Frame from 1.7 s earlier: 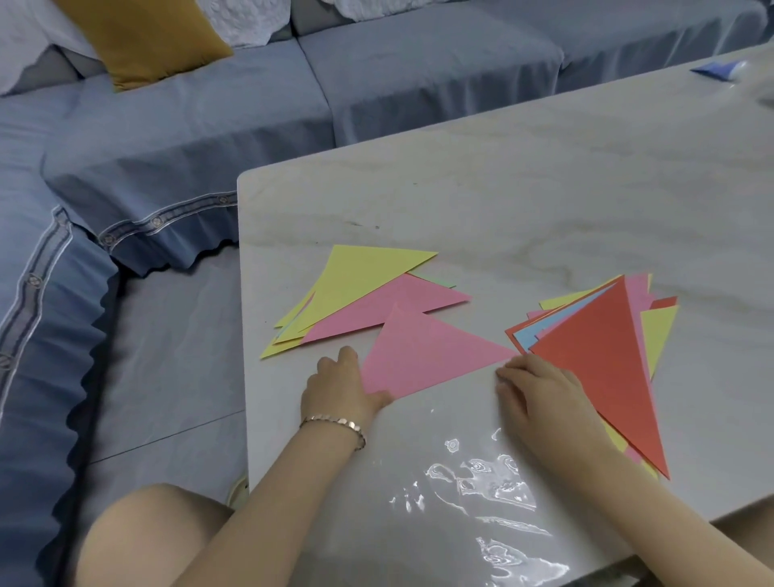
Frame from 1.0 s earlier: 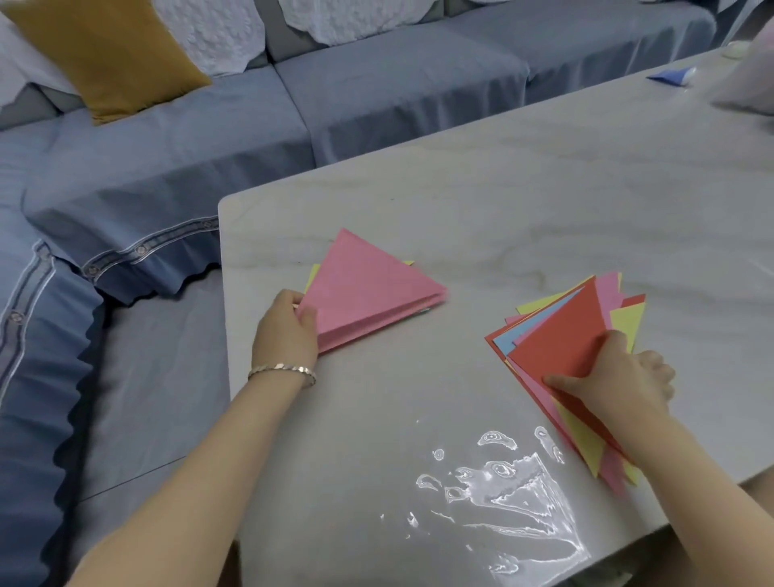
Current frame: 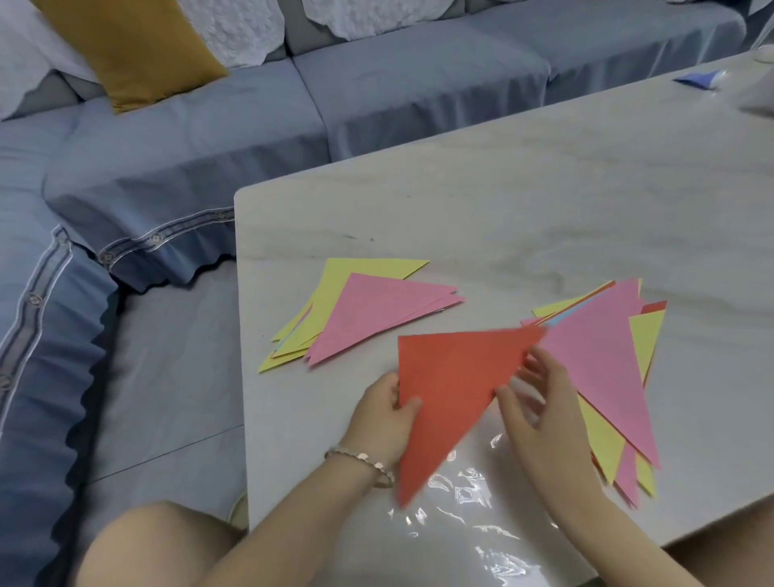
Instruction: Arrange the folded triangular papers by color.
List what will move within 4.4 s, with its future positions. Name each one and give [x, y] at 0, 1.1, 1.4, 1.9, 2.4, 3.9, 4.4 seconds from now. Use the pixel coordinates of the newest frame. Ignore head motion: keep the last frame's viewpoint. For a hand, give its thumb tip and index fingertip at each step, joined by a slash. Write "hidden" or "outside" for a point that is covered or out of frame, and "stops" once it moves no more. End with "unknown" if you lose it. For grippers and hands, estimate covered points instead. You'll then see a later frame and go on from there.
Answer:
red paper triangle: [447, 381] [412, 385] [407, 385] [419, 383] [441, 379] [339, 293] [339, 293]
pink paper triangle: [605, 357] [605, 357] [605, 357] [590, 338] [589, 340] [410, 364] [408, 371]
left hand: [416, 396]/[424, 389] [352, 441]/[352, 431] [326, 438]/[323, 443] [379, 408]/[346, 381] [373, 393]/[362, 392] [402, 433]/[408, 416] [346, 420]/[346, 416]
right hand: [500, 382]/[516, 343] [484, 433]/[484, 412] [498, 434]/[504, 414] [568, 359]/[593, 337] [602, 349]/[610, 317] [436, 409]/[427, 410] [489, 409]/[487, 405]

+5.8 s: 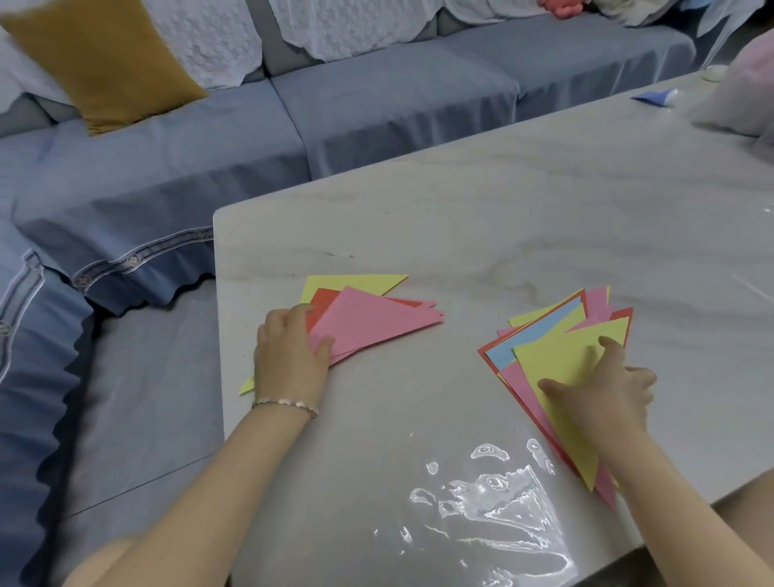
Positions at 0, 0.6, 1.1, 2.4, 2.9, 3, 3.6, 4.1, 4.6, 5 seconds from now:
pink paper triangle: [363, 320] [393, 320] stops
yellow paper triangle: [568, 369] [491, 362] [398, 393] [393, 392] [399, 390] [399, 388] [345, 301] [343, 315] [327, 323] [327, 323]
pink paper triangle: hidden [563, 386] [563, 386] [563, 386] [578, 341] [576, 344] [577, 347] [556, 351] [505, 370] [428, 431]
left hand: [328, 334]/[311, 306] [445, 398]/[427, 387] [362, 391]/[362, 362] [329, 453]/[319, 472] [371, 426]/[335, 401] [371, 427]/[336, 409] [318, 325]/[307, 354] [348, 356]/[332, 326] [450, 401]/[438, 386] [435, 392]/[441, 398]
right hand: [538, 382]/[599, 340] [501, 363]/[497, 338] [438, 413]/[437, 394] [467, 438]/[483, 426] [503, 367]/[536, 341] [495, 371]/[542, 359] [498, 376]/[555, 356] [507, 373]/[555, 340] [492, 370]/[493, 353] [401, 449]/[407, 388]

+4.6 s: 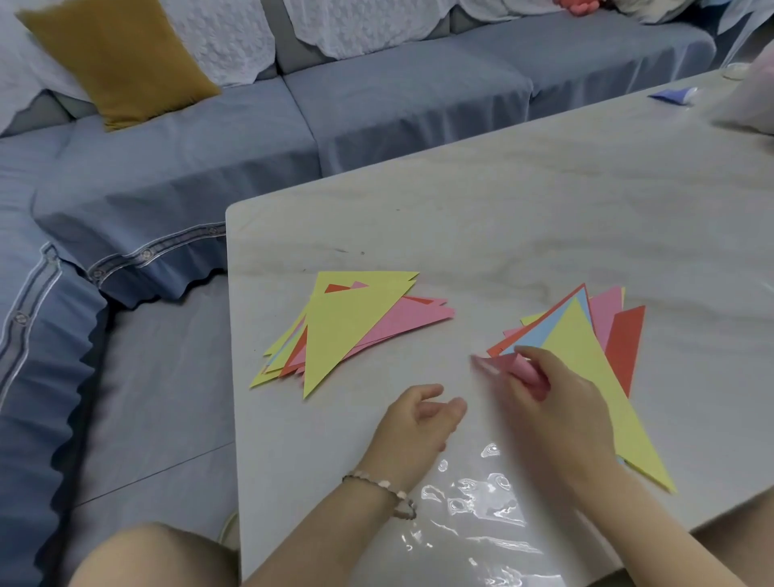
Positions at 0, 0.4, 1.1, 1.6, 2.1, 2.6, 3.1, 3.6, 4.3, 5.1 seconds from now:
pink paper triangle: [518, 369] [439, 429] [391, 417] [397, 387] [404, 392] [398, 401] [402, 388] [423, 307] [371, 327] [371, 327]
yellow paper triangle: [587, 369] [587, 369] [587, 369] [587, 369] [587, 369] [587, 369] [564, 362] [558, 370] [442, 369] [411, 379]
left hand: [461, 399]/[449, 384] [447, 390]/[452, 395] [419, 371]/[436, 352] [409, 444]/[414, 446] [355, 463]/[355, 445] [329, 442]/[314, 471] [371, 442]/[338, 416] [349, 344]/[349, 366] [427, 432]/[429, 414] [390, 430]/[393, 425]
right hand: [504, 369]/[505, 352] [411, 446]/[418, 385] [431, 443]/[415, 426] [419, 444]/[415, 426] [459, 425]/[466, 412] [482, 428]/[491, 408] [547, 368]/[585, 345] [578, 359]/[589, 327] [468, 382]/[474, 364] [436, 433]/[437, 423]

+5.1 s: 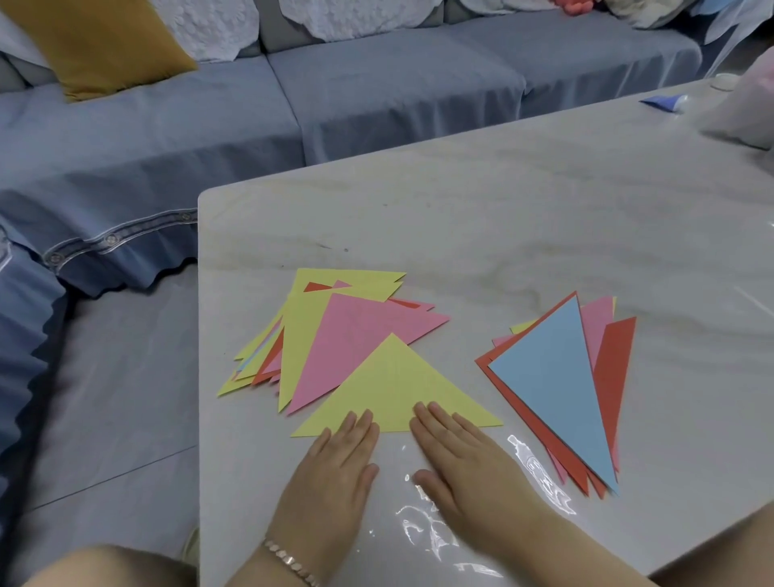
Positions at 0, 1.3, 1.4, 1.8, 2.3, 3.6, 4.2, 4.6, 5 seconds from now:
yellow paper triangle: [394, 390] [422, 400] [431, 386] [355, 320] [344, 352] stops
blue paper triangle: [554, 378] [552, 366] [551, 366] [550, 365] [530, 370] [393, 409] [401, 416] [414, 414] [352, 311]
red paper triangle: [542, 430] [542, 430] [542, 430] [542, 430] [542, 430] [542, 430] [542, 430] [559, 377] [550, 386]
left hand: [370, 446]/[373, 436] [345, 394]/[335, 404] [343, 378]/[333, 394] [315, 344]/[271, 288] [408, 422]/[409, 406] [345, 465]/[348, 440] [350, 425]/[328, 397] [349, 414]/[333, 411] [300, 322]/[298, 333]
right hand: [419, 450]/[420, 435] [535, 390]/[577, 368] [535, 391]/[578, 367] [536, 387]/[578, 358] [518, 389]/[547, 339] [459, 449]/[458, 434] [517, 416]/[513, 430] [536, 380]/[583, 360] [568, 371]/[571, 360]

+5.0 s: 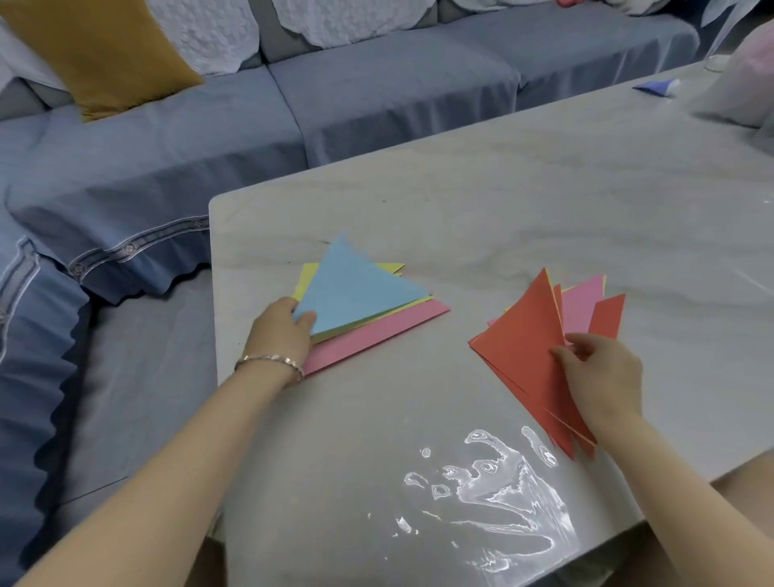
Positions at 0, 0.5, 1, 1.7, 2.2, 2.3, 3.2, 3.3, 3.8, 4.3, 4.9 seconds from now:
blue paper triangle: [351, 290] [319, 304] stops
red paper triangle: [530, 349] [526, 358] [513, 362] [415, 383] [390, 366] [390, 368] [395, 374] [394, 375] [368, 294] [336, 310] [336, 310]
yellow paper triangle: hidden [529, 300] [472, 345] [498, 373] [498, 373] [498, 373] [498, 373] [482, 360] [486, 367] [447, 365] [406, 373]
left hand: [307, 310]/[306, 320] [396, 371]/[392, 344] [385, 401]/[390, 386] [384, 414]/[393, 399] [385, 406]/[387, 402] [389, 419]/[389, 424] [356, 404]/[329, 381] [359, 407]/[326, 379] [307, 306]/[303, 314] [437, 405]/[410, 378] [365, 400]/[377, 377]
right hand: [559, 346]/[563, 336] [579, 350]/[561, 338] [535, 350]/[544, 338] [450, 383]/[467, 351] [408, 414]/[405, 408] [410, 411]/[409, 408] [492, 383]/[492, 380] [495, 380]/[515, 343] [508, 373]/[524, 351] [469, 374]/[474, 372] [411, 419]/[409, 402]

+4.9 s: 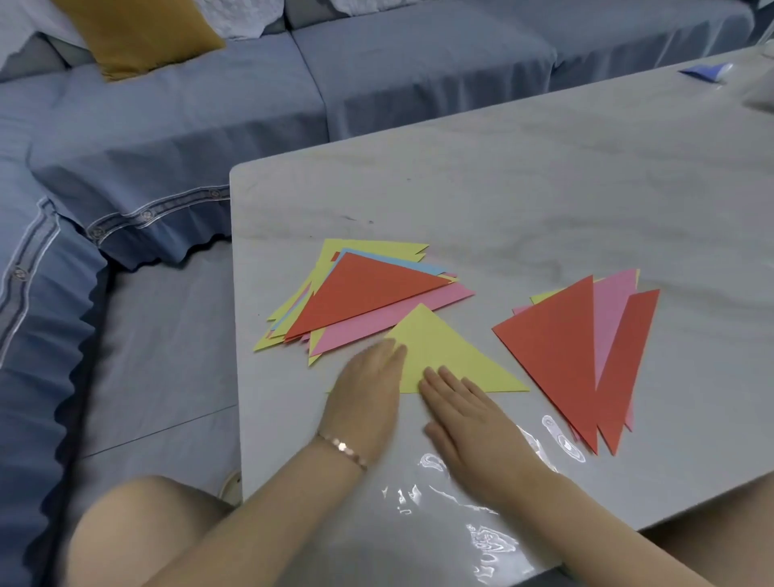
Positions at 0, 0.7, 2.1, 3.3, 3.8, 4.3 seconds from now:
yellow paper triangle: [433, 355] [420, 358] [371, 285] [361, 297] stops
red paper triangle: [559, 349] [559, 349] [528, 338] [428, 351] stops
pink paper triangle: [611, 309] [611, 309] [611, 309] [611, 309] [611, 309] [569, 329]
left hand: [384, 380]/[396, 357] [364, 435]/[356, 366] [319, 273]/[306, 264] [416, 407]/[419, 377] [367, 411]/[361, 406] [405, 390]/[363, 350]
right hand: [431, 401]/[427, 384] [493, 417]/[498, 393] [558, 332]/[548, 329] [449, 400]/[454, 398] [506, 408]/[507, 389] [542, 349]/[596, 339]

